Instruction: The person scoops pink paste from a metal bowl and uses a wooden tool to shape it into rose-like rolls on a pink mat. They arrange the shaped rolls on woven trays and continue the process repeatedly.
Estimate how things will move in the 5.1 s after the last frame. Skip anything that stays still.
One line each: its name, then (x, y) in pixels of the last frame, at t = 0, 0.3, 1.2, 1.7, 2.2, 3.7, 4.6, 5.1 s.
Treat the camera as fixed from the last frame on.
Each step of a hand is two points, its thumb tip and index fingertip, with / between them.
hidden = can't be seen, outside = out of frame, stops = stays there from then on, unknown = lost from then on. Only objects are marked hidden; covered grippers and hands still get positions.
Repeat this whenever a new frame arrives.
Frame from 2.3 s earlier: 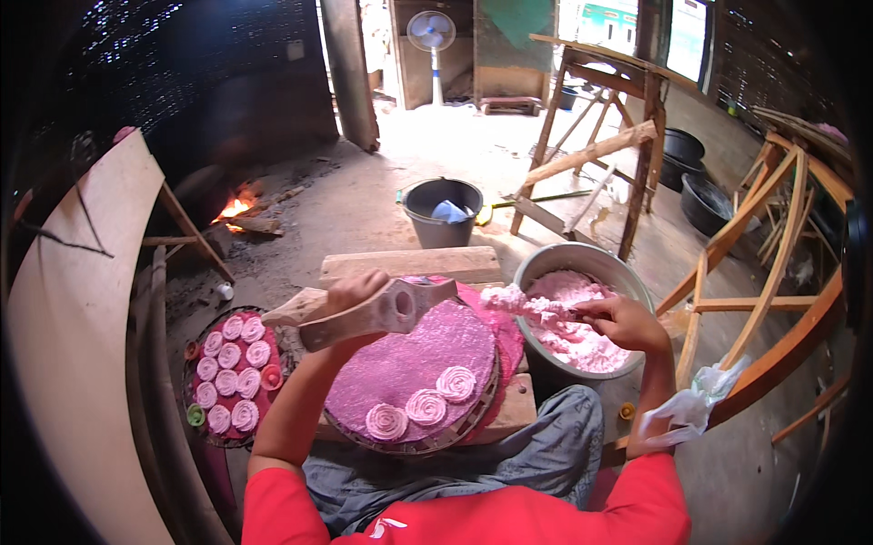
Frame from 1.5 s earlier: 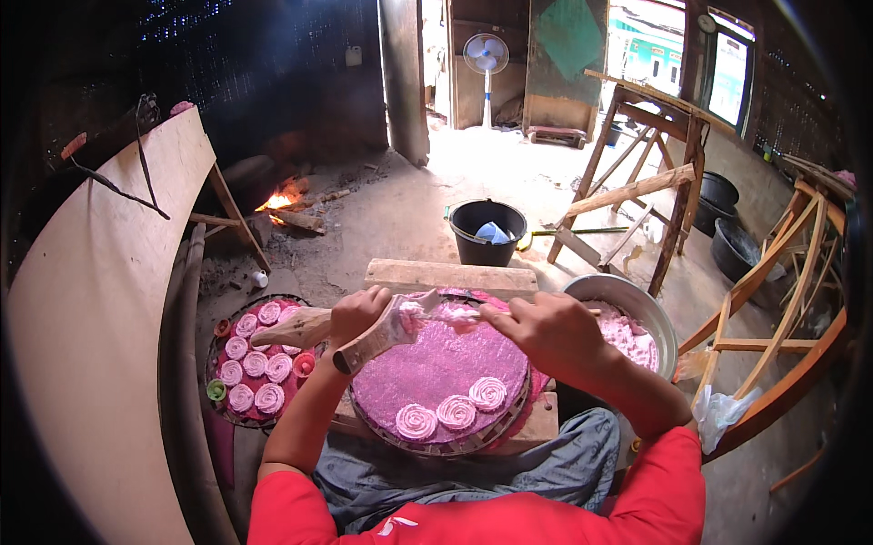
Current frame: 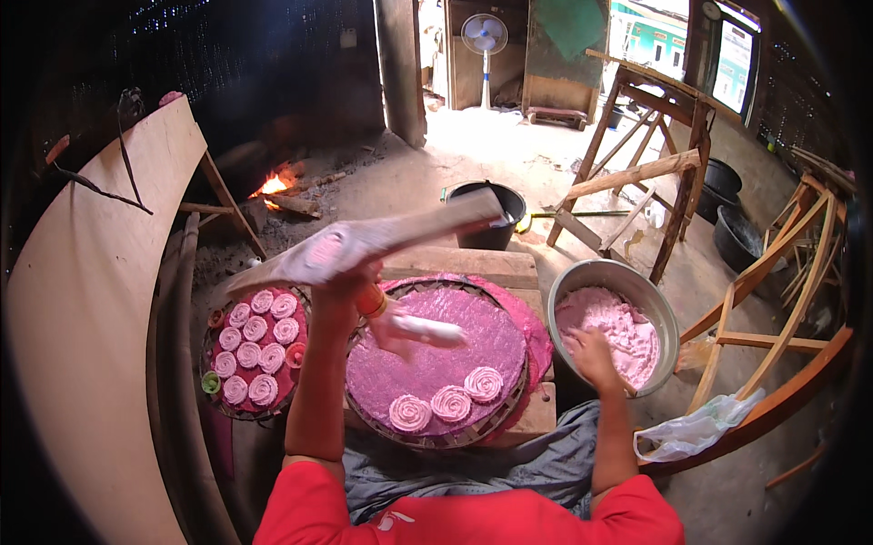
wooden press handle with orange metal barrel: (331, 253) (385, 287) (398, 388) (373, 362) (384, 353) (384, 367) (372, 365) (410, 348)
wooden plunger with white piston: (391, 327) (467, 379) (432, 360) (417, 300) (408, 311) (397, 341) (383, 334) (418, 323)
left hand: (374, 266)/(367, 251) (400, 291)/(401, 289) (430, 410)/(427, 395) (260, 253)/(331, 205) (300, 278)/(333, 256) (294, 316)/(307, 307) (262, 307)/(273, 298) (321, 297)/(344, 290)
right hand: (563, 344)/(563, 335) (518, 347)/(461, 365) (451, 396)/(445, 340) (491, 319)/(432, 395) (445, 315)/(429, 371) (437, 325)/(439, 364) (398, 382)/(393, 372) (445, 328)/(444, 353)

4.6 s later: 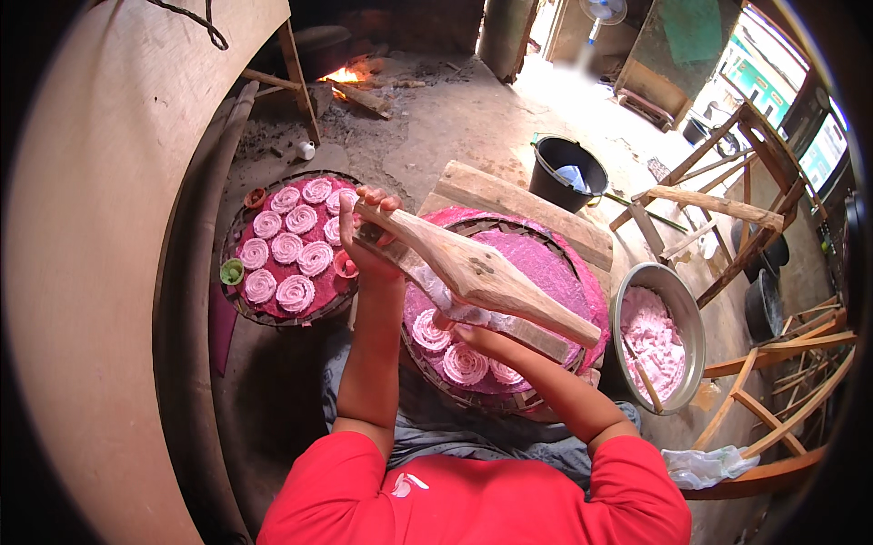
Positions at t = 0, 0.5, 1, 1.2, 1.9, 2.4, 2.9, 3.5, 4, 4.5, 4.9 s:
wooden press handle with orange metal barrel: (453, 302) (491, 293) (501, 288) (503, 297) (493, 307) (501, 301) (526, 299) (540, 307) (540, 291) stops
wooden plunger with white piston: (477, 271) (510, 269) (521, 264) (525, 274) (507, 286) (517, 278) (542, 281) (557, 289) (558, 274) stops
left hand: (333, 198)/(355, 191) (402, 205)/(433, 205) (393, 192)/(428, 192) (398, 193)/(433, 195) (406, 215)/(417, 221) (401, 191)/(416, 203) (451, 212)/(477, 216) (459, 206)/(478, 213) (458, 190)/(484, 195) (468, 191)/(488, 194) (468, 187)/(490, 191)
right hand: (454, 322)/(447, 309) (540, 286)/(522, 308) (553, 277)/(553, 317) (559, 287)/(560, 326) (541, 303)/(500, 316) (508, 309)/(497, 297) (572, 293)/(557, 321) (585, 295)/(588, 340) (592, 284)/(585, 322) (597, 282)/(589, 322) (599, 282)/(593, 327)

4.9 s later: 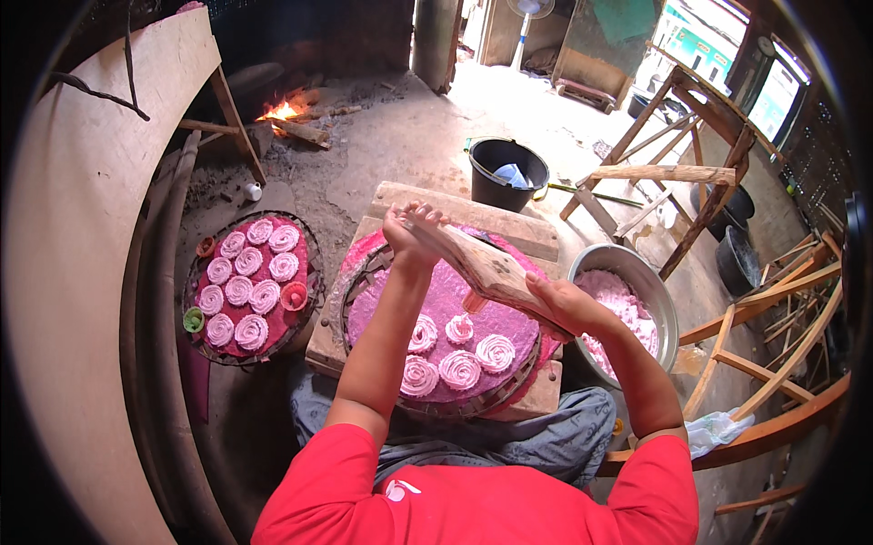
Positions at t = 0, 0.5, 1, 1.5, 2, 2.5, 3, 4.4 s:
wooden press handle with orange metal barrel: (480, 290) (474, 305) (501, 246) (448, 337) (474, 327) (355, 317) (233, 327) (244, 371)
wooden plunger with white piston: (495, 270) (488, 286) (535, 229) (488, 331) (500, 356) (585, 311) (340, 314) (293, 399)
left hand: (392, 205)/(412, 206) (400, 225)/(411, 231) (496, 285)/(499, 230) (496, 374)/(505, 344) (469, 389)/(487, 369) (390, 331)/(392, 314) (278, 302)/(253, 271) (279, 365)/(257, 351)
right hand: (531, 275)/(536, 320) (517, 289)/(529, 334) (577, 260)/(572, 297) (529, 296)/(536, 317) (471, 379)/(481, 341) (671, 265)/(664, 264) (470, 317)/(471, 310) (435, 216)/(433, 184)

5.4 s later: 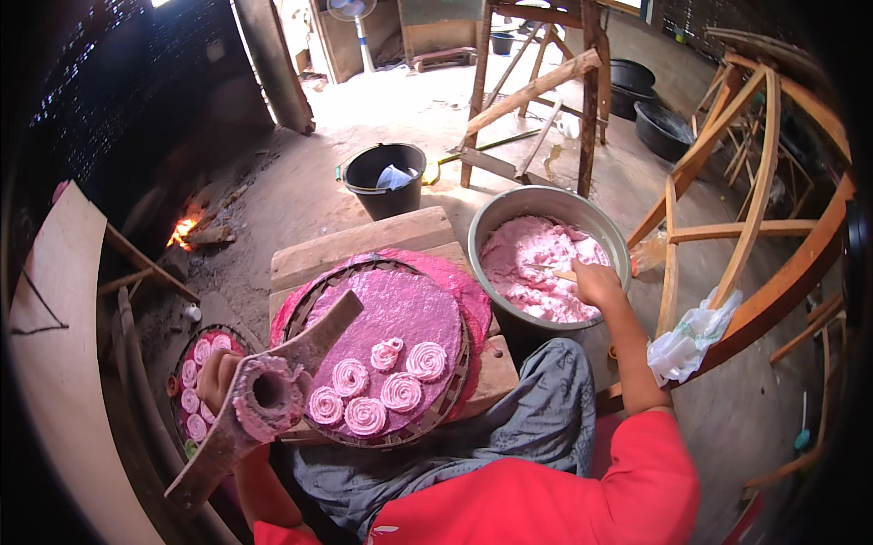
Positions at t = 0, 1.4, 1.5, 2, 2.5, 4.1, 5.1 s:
wooden press handle with orange metal barrel: (269, 392) (344, 310) (340, 305) (273, 311) (242, 312) (272, 285) (222, 313)
wooden plunger with white piston: hidden (247, 341) (243, 355) (207, 374) (227, 382) (239, 361) (280, 318)
wooden spatula: (567, 275) (401, 284) (359, 296) (325, 306) (311, 291) (322, 314) (546, 302)
left hand: (275, 375)/(254, 373) (342, 308)/(326, 296) (341, 310)/(326, 291) (288, 304)/(268, 306) (255, 298)/(250, 303) (291, 275)/(283, 275) (249, 296)/(237, 290)
right hand: (572, 280)/(578, 275) (464, 264)/(442, 257) (402, 289)/(384, 280) (405, 298)/(369, 283) (406, 303)/(361, 286) (365, 341)/(336, 305) (395, 349)/(395, 323)

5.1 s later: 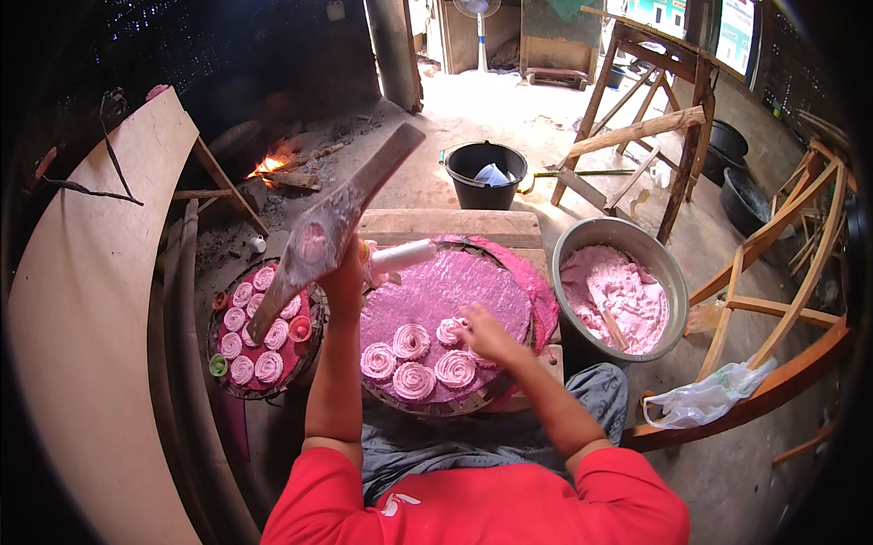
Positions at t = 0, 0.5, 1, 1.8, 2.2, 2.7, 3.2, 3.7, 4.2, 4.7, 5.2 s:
wooden press handle with orange metal barrel: (318, 241) (210, 325) (352, 327) (433, 406) (454, 415) (602, 321) (594, 315) (593, 326) (446, 409) (415, 365) (393, 358)
wooden plunger with white piston: (374, 263) (320, 318) (516, 346) (457, 373) (525, 390) (672, 319) (663, 316) (665, 326) (506, 356) (442, 321) (411, 318)
round woven tray with purple-pink mat: (439, 323) (439, 323) (439, 323) (439, 323) (439, 323) (426, 332) (420, 324) (447, 354) (436, 347) stops
left hand: (350, 234)/(341, 225) (226, 306)/(220, 308) (373, 321)/(372, 313) (470, 430)/(478, 402) (445, 436)/(467, 421) (417, 417)/(410, 411) (365, 394)/(351, 382) (353, 307)/(362, 301) (325, 303)/(435, 214) (337, 269)/(369, 258) (296, 290)/(317, 277)
right hand: (460, 329)/(466, 306) (518, 288)/(524, 275) (540, 326)/(483, 339) (467, 421)/(466, 349) (568, 421)/(494, 419) (668, 385)/(585, 344) (662, 380)/(586, 333) (659, 384)/(579, 343) (571, 395)/(475, 401) (490, 339)/(452, 379) (449, 343)/(448, 361)

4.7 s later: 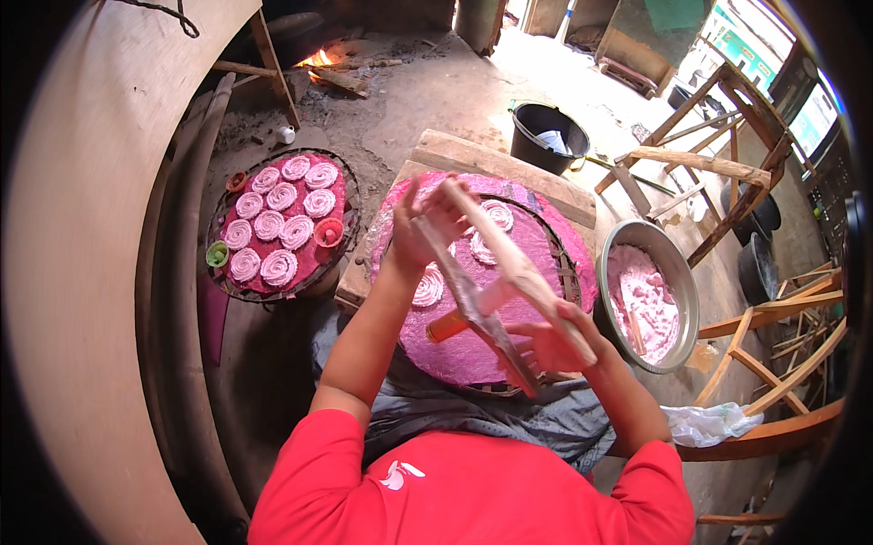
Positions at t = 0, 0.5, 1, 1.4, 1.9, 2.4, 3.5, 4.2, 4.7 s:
wooden press handle with orange metal barrel: (473, 309) (452, 295) (451, 310) (448, 316) (472, 312) (468, 312) (510, 326) (496, 349) (503, 349)
wooden plunger with white piston: (518, 270) (486, 256) (489, 276) (485, 284) (487, 269) (493, 266) (538, 300) (521, 325) (522, 317)
left hand: (413, 177)/(457, 177) (352, 187)/(387, 179) (344, 185)/(381, 180) (350, 195)/(383, 193) (371, 204)/(385, 200) (352, 179)/(366, 176) (409, 204)/(440, 208) (407, 226)/(429, 240) (410, 234)/(420, 245)
right hand: (564, 305)/(498, 333) (528, 297)/(500, 313) (532, 313)/(506, 324) (532, 323)/(504, 340) (512, 308)/(472, 322) (462, 287)/(446, 262) (563, 324)/(555, 363) (556, 347)/(543, 378) (526, 347)/(496, 354)

